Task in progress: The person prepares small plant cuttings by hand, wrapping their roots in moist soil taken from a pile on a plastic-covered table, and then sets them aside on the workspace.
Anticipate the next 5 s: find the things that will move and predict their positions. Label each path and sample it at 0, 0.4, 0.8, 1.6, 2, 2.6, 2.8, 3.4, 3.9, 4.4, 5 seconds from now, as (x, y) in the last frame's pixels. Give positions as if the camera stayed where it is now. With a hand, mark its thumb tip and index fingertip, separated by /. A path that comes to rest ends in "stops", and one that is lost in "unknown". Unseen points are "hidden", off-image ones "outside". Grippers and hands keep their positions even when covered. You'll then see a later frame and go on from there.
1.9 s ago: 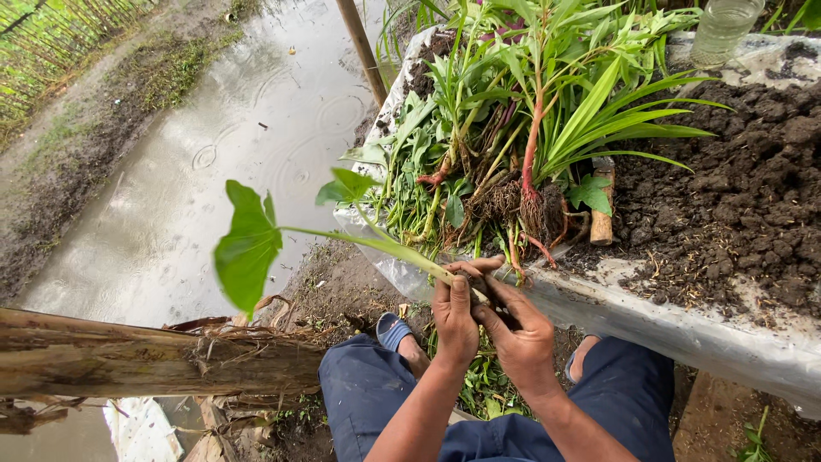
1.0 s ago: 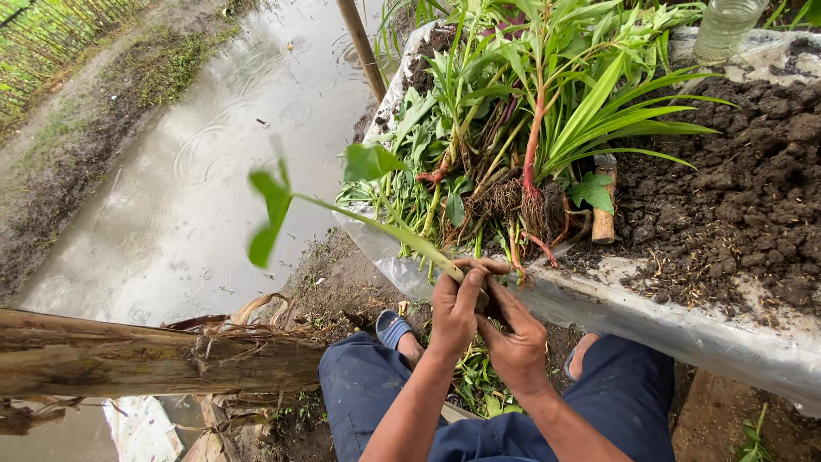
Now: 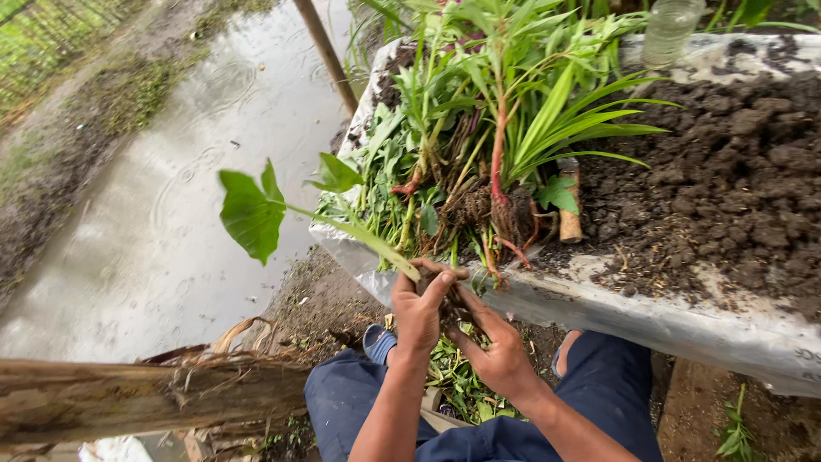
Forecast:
taro cutting with soil root ball: (372, 241) (370, 250) (382, 247) (384, 252) (377, 256) (370, 259) (350, 264) (336, 275) (341, 273) (344, 268) (356, 276)
clear plastic cup: (670, 31) (670, 31) (670, 31) (670, 31) (670, 31) (670, 31) (670, 31) (675, 24) (647, 39) stops
left hand: (451, 272)/(440, 268) (445, 287)/(434, 283) (456, 289)/(445, 285) (457, 293)/(448, 289) (449, 294)/(440, 292) (441, 290)/(434, 288) (420, 288)/(414, 286) (402, 288)/(392, 291) (409, 290)/(399, 290) (410, 286)/(402, 286) (422, 300)/(414, 299)
right hand: (452, 335)/(460, 286) (705, 244)/(724, 210) (741, 249)/(760, 202) (772, 233)/(799, 200) (768, 231)/(807, 214) (728, 89)/(779, 67) (692, 59)/(763, 16) (648, 45)/outside (618, 60)/outside (720, 73)/(757, 33) (772, 247)/(797, 204)

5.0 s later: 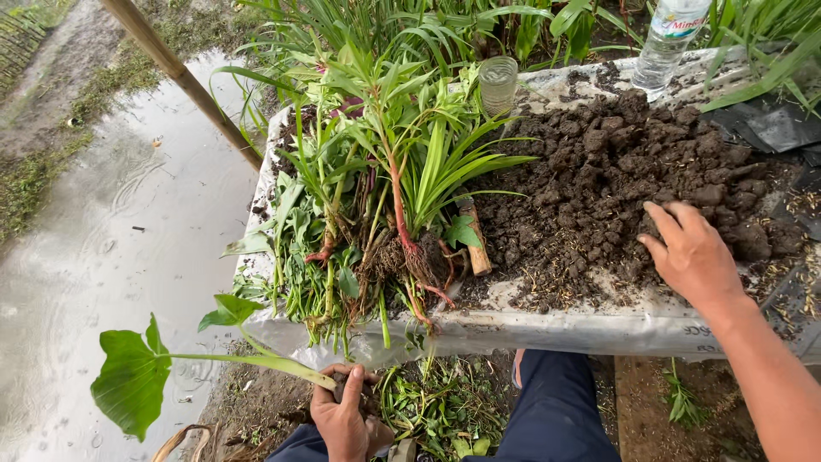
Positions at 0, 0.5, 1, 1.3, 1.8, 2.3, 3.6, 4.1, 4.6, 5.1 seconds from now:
taro cutting with soil root ball: (282, 364) (282, 368) (298, 363) (300, 360) (301, 364) (311, 358) (312, 340) (323, 314) (315, 324) (300, 332)
handful of moist soil: hidden (668, 187) (631, 196) (620, 196) (633, 204) (619, 209) (574, 243) (441, 329) hidden hidden
left hand: (359, 369)/(350, 370) (363, 375)/(353, 375) (377, 374)/(369, 375) (377, 373)/(367, 372) (377, 377)/(368, 376) (386, 374)/(378, 374) (370, 357)/(378, 361) (346, 338)/(385, 330) (404, 337)/(386, 324) (384, 332)/(373, 329)
right hand: (641, 241)/(647, 202) (676, 158)/(658, 171) (624, 162)/(621, 173) (633, 164)/(617, 176) (659, 164)/(628, 185) (616, 176)/(613, 185) (588, 204)/(576, 248) (432, 355)/(427, 318) (399, 372)/(396, 316) (418, 394)/(408, 363)

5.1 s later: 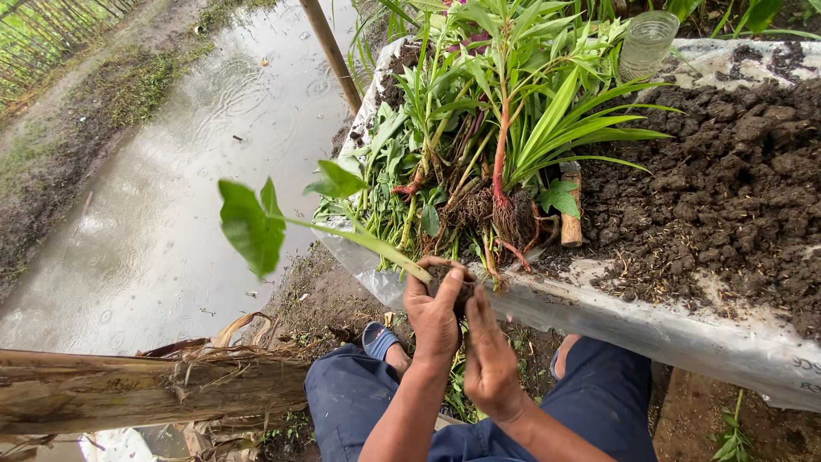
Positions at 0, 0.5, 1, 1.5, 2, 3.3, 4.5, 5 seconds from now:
taro cutting with soil root ball: (382, 249) (377, 253) (360, 259) (385, 251) (383, 251) (348, 279) (364, 288) (392, 268)
left hand: (459, 271)/(449, 266) (456, 277)/(445, 273) (445, 271)/(424, 270) (471, 287)/(445, 278) (456, 287)/(437, 276) (443, 306)/(421, 277) (434, 301)/(444, 310) (425, 299)/(444, 261)
right hand: (475, 338)/(476, 305) (470, 318)/(474, 297) (471, 324)/(452, 297) (455, 337)/(458, 285) (451, 326)/(454, 277) (439, 337)/(441, 299) (447, 333)/(453, 314) (463, 323)/(458, 284)

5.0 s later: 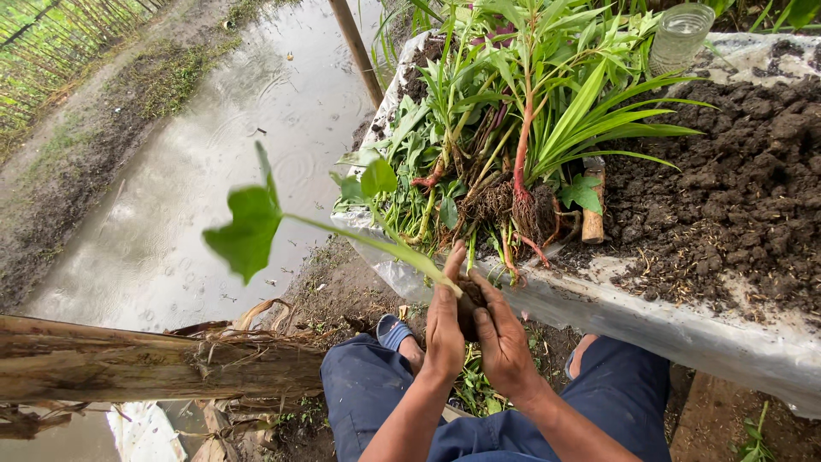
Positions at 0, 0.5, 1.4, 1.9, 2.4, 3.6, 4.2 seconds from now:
taro cutting with soil root ball: (410, 257) (420, 262) (473, 230) (460, 222) (472, 233) (393, 253) (375, 247)
left hand: (443, 287)/(463, 251) (455, 298)/(467, 255) (474, 291)/(485, 248) (464, 280)/(481, 261) (457, 283)/(492, 270) (462, 277)/(465, 269) (436, 281)/(450, 286)
right hand: (479, 313)/(475, 275) (481, 301)/(471, 278) (518, 274)/(486, 276) (483, 302)/(465, 271) (474, 331)/(479, 277) (485, 285)/(470, 250) (458, 326)/(453, 285)

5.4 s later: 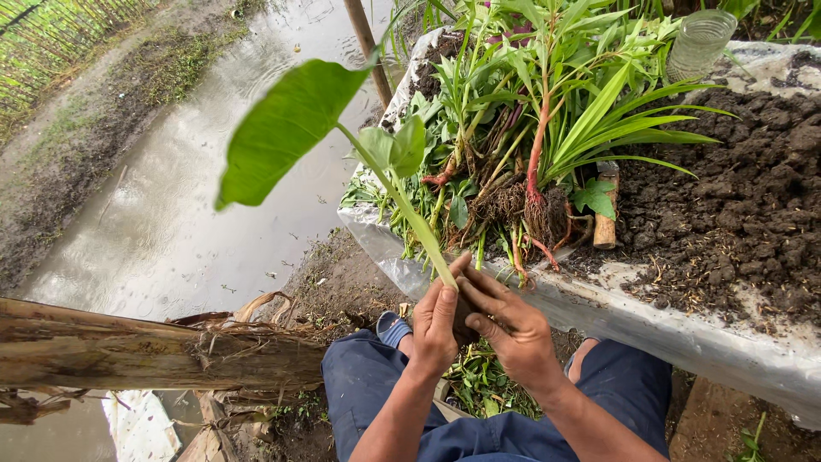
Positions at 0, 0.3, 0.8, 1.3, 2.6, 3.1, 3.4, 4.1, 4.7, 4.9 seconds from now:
taro cutting with soil root ball: (422, 232) (413, 232) (419, 227) (402, 223) (424, 220) (410, 234) (414, 232) (435, 229) stops
left hand: (450, 289)/(466, 259) (445, 288)/(466, 266) (456, 282)/(471, 257) (444, 273)/(446, 235) (448, 277)/(463, 272) (459, 283)/(452, 278) (462, 286)/(455, 282) (441, 281)/(466, 265) (441, 272)/(466, 270) (444, 281)/(464, 274)
right hand: (466, 321)/(464, 283) (468, 321)/(458, 290) (472, 303)/(465, 288) (472, 314)/(476, 272) (460, 324)/(465, 281) (465, 324)/(464, 297) (470, 327)/(476, 303) (470, 315)/(474, 277) (468, 327)/(475, 280) (464, 334)/(472, 280)

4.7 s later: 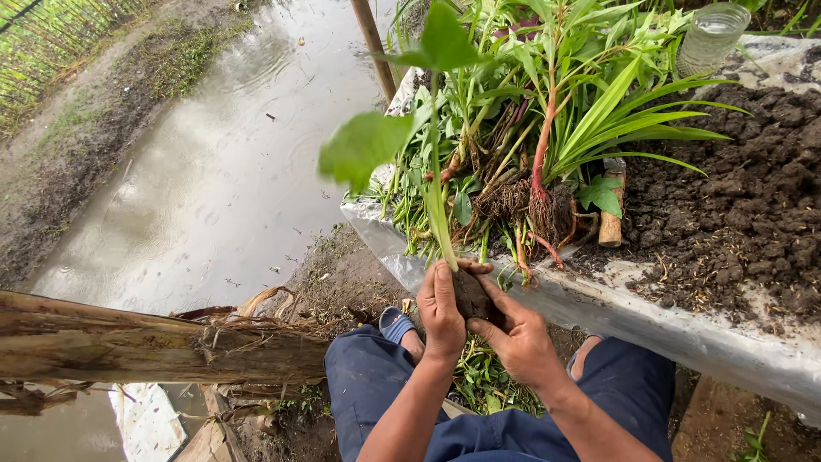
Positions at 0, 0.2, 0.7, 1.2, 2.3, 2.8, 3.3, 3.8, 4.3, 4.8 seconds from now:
taro cutting with soil root ball: (437, 219) (433, 222) (437, 225) (428, 224) (433, 247) (451, 221) (454, 236) (406, 220) (393, 237) (402, 233)
left hand: (444, 269)/(469, 266) (447, 277)/(467, 271) (468, 302)/(464, 268) (441, 296)/(464, 264) (460, 297)/(470, 287) (424, 290)/(467, 246) (478, 305)/(494, 274) (446, 274)/(464, 276) (453, 285)/(467, 286) (453, 282)/(467, 287)
right hand: (470, 324)/(478, 277) (466, 331)/(475, 277) (482, 308)/(470, 275) (467, 336)/(478, 277) (473, 339)/(482, 292) (490, 323)/(490, 279) (498, 325)/(496, 281) (478, 327)/(497, 287) (480, 324)/(484, 304) (477, 322)/(485, 297)

